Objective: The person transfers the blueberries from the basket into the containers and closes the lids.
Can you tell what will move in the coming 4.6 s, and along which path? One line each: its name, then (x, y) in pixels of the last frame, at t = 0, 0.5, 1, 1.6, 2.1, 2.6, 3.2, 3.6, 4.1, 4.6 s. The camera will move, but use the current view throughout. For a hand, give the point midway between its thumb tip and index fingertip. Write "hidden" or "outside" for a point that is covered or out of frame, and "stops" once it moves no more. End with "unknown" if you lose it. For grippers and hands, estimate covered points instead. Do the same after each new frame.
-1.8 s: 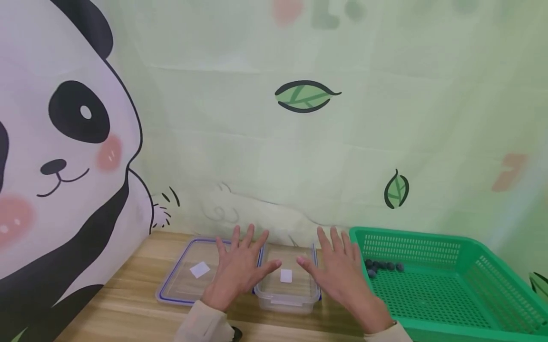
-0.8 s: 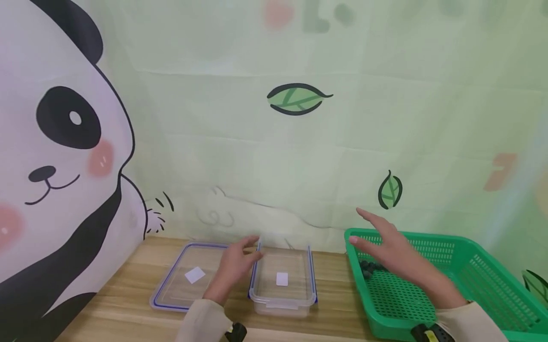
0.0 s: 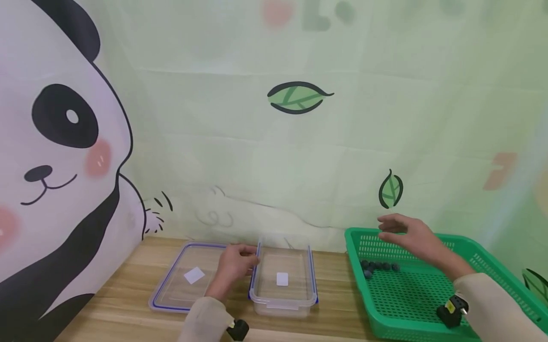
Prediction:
blueberry: (396, 267) (396, 267) (396, 267) (396, 267) (395, 267) (388, 232) (363, 221) (326, 230) (290, 252) (268, 281)
right hand: (366, 223) (377, 233) (388, 246) (381, 258) (381, 257) (376, 229) (353, 218) (320, 226) (286, 246) (266, 271)

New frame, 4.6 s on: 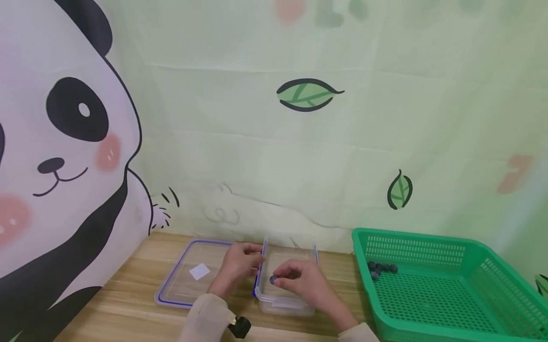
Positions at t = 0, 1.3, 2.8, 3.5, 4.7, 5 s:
blueberry: (273, 279) (275, 307) stops
blueberry: (387, 267) (387, 267) (387, 267) (387, 267) (390, 229) (384, 216)
right hand: (271, 270) (309, 235) (377, 230) (381, 252) (377, 226) (372, 213)

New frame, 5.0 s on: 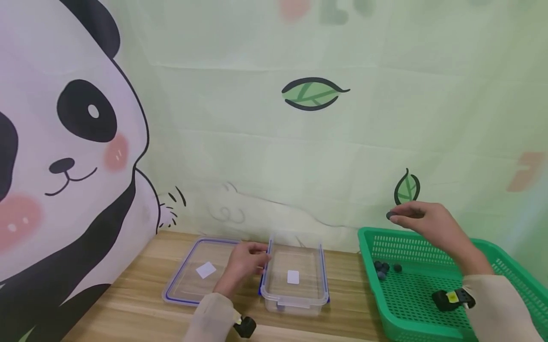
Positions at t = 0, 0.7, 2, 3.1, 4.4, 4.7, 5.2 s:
blueberry: (390, 216) (360, 217) (289, 271) (302, 276) stops
right hand: (378, 213) (350, 213) (283, 265) (290, 255) (371, 217) (380, 226) (390, 243)

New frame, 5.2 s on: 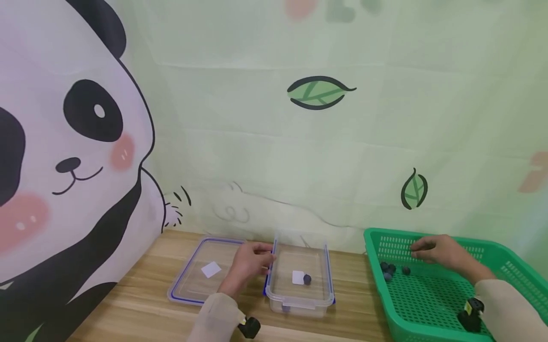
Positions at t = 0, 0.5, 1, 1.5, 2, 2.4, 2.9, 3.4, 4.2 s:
blueberry: (406, 271) (406, 271) (406, 271) (407, 271) (398, 237) (386, 214) (353, 221) (332, 233) (297, 266)
right hand: (397, 245) (394, 258) (392, 263) (391, 260) (381, 232) (376, 212) (346, 218) (325, 229) (295, 258)

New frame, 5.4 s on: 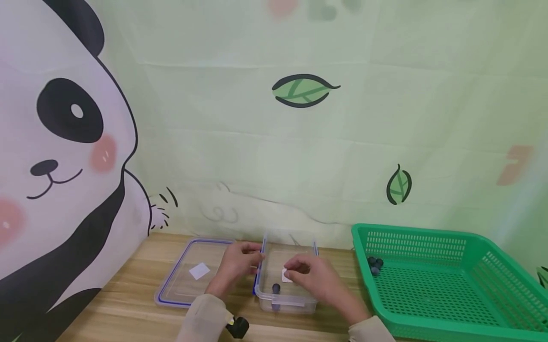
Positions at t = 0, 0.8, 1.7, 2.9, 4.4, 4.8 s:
dark blueberry: (379, 262) (379, 262) (379, 262) (379, 261) (371, 215) (352, 225)
right hand: (281, 264) (321, 228) (367, 211) (369, 255) (362, 212) (343, 222)

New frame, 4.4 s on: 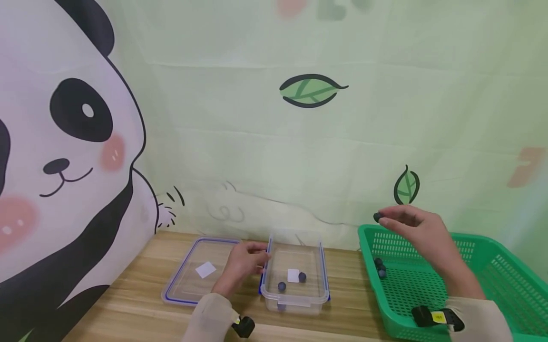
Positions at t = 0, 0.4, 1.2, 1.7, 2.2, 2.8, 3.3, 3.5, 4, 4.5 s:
dark blueberry: (378, 217) (359, 227) (300, 268) (292, 282) (316, 307) stops
right hand: (370, 213) (350, 223) (296, 260) (287, 276) (287, 279) (301, 256) (337, 227) (349, 216) (368, 220) (374, 239)

